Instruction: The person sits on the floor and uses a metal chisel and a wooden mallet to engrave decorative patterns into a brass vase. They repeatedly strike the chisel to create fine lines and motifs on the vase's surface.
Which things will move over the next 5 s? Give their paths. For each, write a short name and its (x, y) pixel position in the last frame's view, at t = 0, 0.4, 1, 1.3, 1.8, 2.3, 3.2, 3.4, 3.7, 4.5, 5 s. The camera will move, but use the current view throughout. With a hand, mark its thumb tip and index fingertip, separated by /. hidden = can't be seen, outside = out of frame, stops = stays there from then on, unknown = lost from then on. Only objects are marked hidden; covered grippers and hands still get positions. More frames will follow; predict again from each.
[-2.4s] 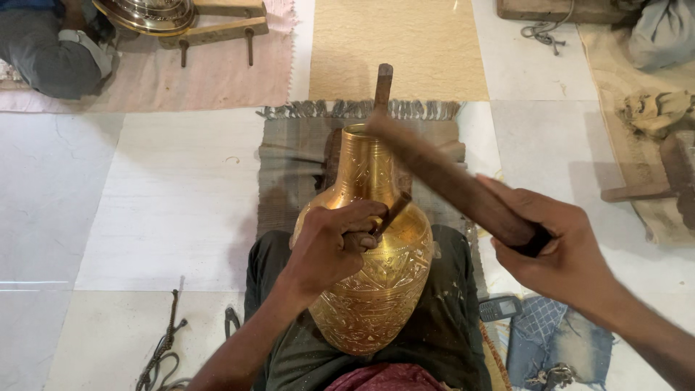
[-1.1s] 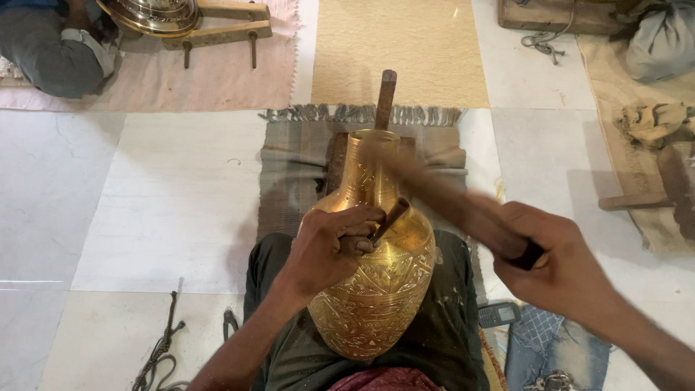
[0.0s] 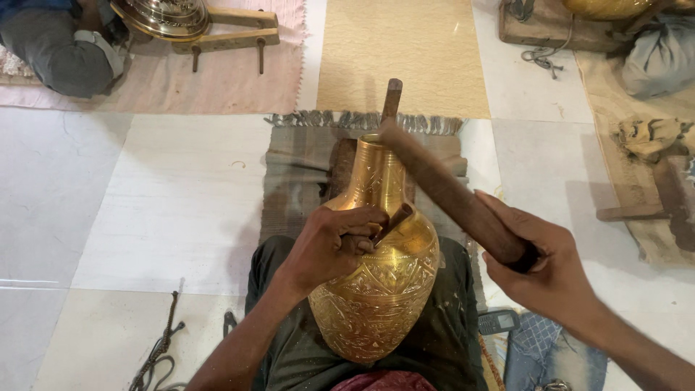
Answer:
metal chisel: (393, 224) (390, 224) (384, 219) (384, 222) (380, 218) (382, 220) (378, 220) (375, 215) (375, 214) (371, 213) (369, 214)
wooden mallet stick: (458, 197) (467, 188) (467, 185) (447, 212) (459, 188) (448, 211) (461, 204) (464, 205) (454, 197) (454, 180) (440, 207)
left hand: (357, 239)/(387, 217) (359, 241)/(383, 215) (355, 234)/(377, 212) (356, 228)/(378, 222) (352, 232)/(373, 219) (348, 231)/(376, 218) (356, 235)/(373, 215) (350, 225)/(368, 211) (353, 229)/(370, 213) (347, 228)/(367, 207) (343, 226)/(364, 210)
right hand: (496, 258)/(487, 193) (493, 257)/(494, 187) (488, 258)/(489, 192) (487, 267)/(470, 207) (483, 259)/(482, 197) (482, 268)/(463, 204) (483, 260)/(479, 209) (483, 259)/(475, 205) (474, 255)/(480, 197) (469, 248)/(471, 191) (475, 261)/(459, 202)

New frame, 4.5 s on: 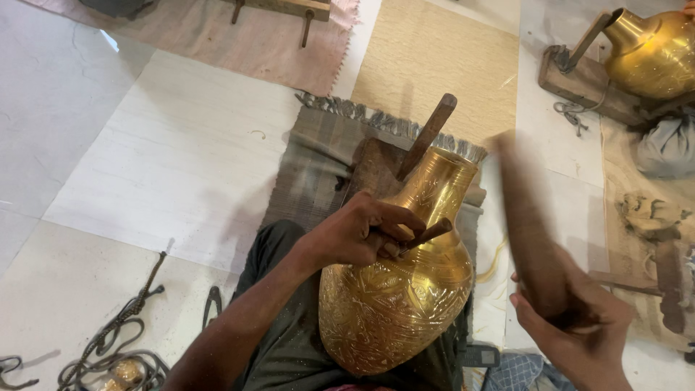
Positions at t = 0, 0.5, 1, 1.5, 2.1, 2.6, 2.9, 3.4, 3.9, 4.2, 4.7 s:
metal chisel: (427, 236) (424, 236) (425, 238) (420, 237) (418, 230) (416, 230) (411, 226) (412, 225) (412, 225) (408, 220) (405, 222)
wooden mallet stick: (531, 228) (494, 246) (517, 235) (490, 248) (491, 245) (512, 228) (488, 242) (500, 233) (513, 214) (500, 238) (510, 220)
left hand: (394, 244)/(425, 229) (390, 241)/(422, 232) (391, 246)/(420, 232) (391, 246)/(419, 232) (390, 245)/(414, 225) (387, 245)/(413, 224) (382, 239)/(410, 215) (380, 236)/(408, 217) (379, 233)/(407, 218) (380, 229)/(403, 217) (379, 230)/(402, 214)
right hand: (528, 300)/(552, 245) (518, 310)/(518, 248) (523, 296)/(546, 244) (521, 311)/(519, 251) (518, 310)/(514, 247) (517, 290)/(552, 239) (517, 307)/(511, 242) (515, 294)/(527, 235) (523, 279)/(537, 223) (526, 299)/(526, 241) (518, 279)/(535, 226)

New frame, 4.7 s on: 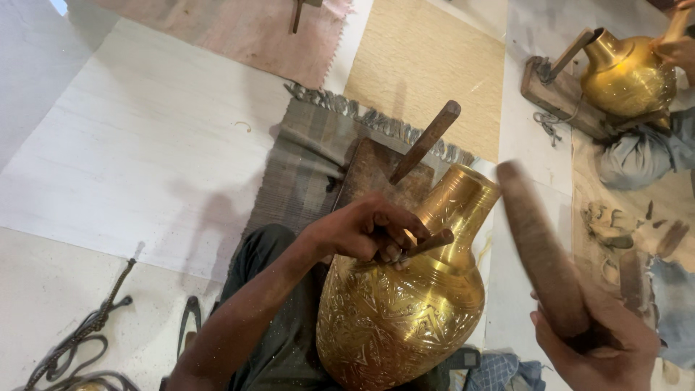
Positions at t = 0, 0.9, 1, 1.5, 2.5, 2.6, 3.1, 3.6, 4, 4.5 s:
metal chisel: (428, 245) (413, 246) (414, 240) (411, 238) (407, 237) (410, 231) (406, 231) (408, 230) (391, 215) (395, 146)
wooden mallet stick: (541, 251) (510, 279) (555, 255) (511, 273) (513, 271) (566, 238) (516, 266) (540, 259) (518, 264) (511, 364)
left hand: (398, 252)/(425, 237) (399, 246)/(416, 238) (387, 246)/(414, 230) (394, 243)/(413, 232) (390, 237)/(408, 230) (386, 242)/(410, 224) (389, 238)/(402, 232) (388, 236)/(408, 223) (384, 215)/(382, 220) (402, 155)/(407, 134)
right hand: (547, 312)/(570, 260) (545, 343)/(542, 281) (552, 324)/(567, 279) (548, 348)/(543, 285) (554, 334)/(544, 272) (555, 307)/(575, 252) (550, 336)/(547, 270) (558, 316)/(572, 265) (561, 325)/(555, 266) (439, 347)/(444, 336)

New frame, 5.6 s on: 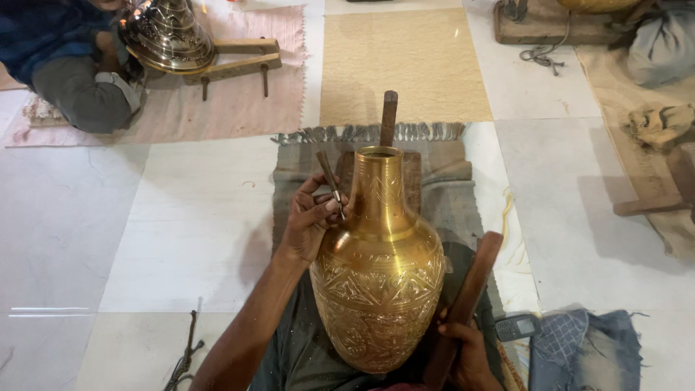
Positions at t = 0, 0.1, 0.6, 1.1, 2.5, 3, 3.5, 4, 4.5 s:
metal chisel: (331, 184) (332, 181) (407, 226) (417, 237) (408, 239) (402, 231) (398, 235) stops
wooden mallet stick: (463, 310) (463, 314) (474, 320) (472, 272) (460, 227) (480, 194) (450, 222) (462, 206) (441, 222)
left hand: (336, 202)/(333, 176) (336, 200)/(333, 173) (399, 251)/(409, 225) (394, 249)/(415, 228) (382, 261)/(409, 234) (380, 249)/(399, 226) (376, 254)/(398, 229) (379, 254)/(397, 232) (376, 246)/(399, 233)
right hand: (442, 323)/(441, 308) (441, 327)/(441, 313) (455, 360)/(461, 342) (495, 335)/(501, 283) (519, 288)/(495, 228) (518, 260)/(514, 189) (507, 279)/(481, 218) (514, 271)/(497, 196) (503, 279)/(473, 215)

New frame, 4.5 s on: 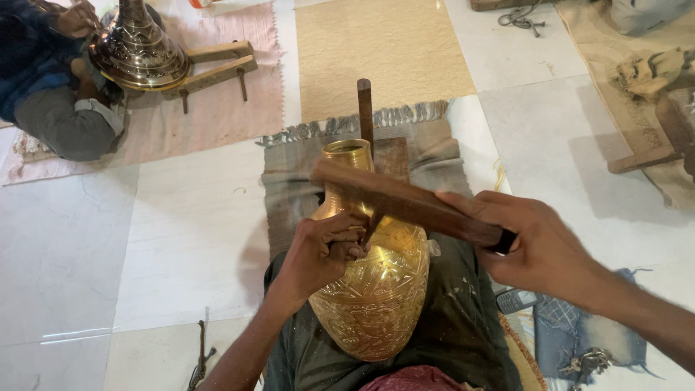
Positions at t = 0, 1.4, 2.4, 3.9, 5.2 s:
metal chisel: (371, 227) (359, 227) (356, 226) (352, 223) (349, 220)
wooden mallet stick: (414, 206) (410, 204) (396, 200) (391, 185) (379, 172)
left hand: (352, 239)/(373, 223) (347, 240)/(361, 219) (344, 236)/(355, 223) (329, 235)/(350, 221) (331, 241)/(345, 219)
right hand: (481, 256)/(445, 196) (481, 252)/(440, 196) (464, 247)/(426, 188) (451, 239)/(416, 170) (438, 222)/(406, 165)

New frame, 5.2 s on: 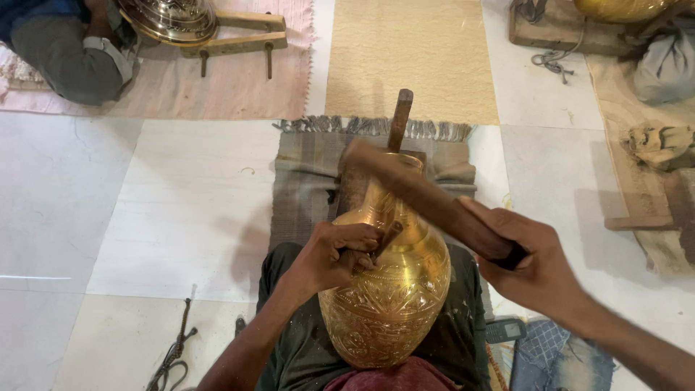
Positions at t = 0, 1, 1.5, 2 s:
metal chisel: (387, 240) (274, 270) (405, 120) (423, 154)
left hand: (363, 256)/(384, 239) (289, 280)/(279, 261) (411, 141)/(411, 128) (426, 173)/(419, 165)

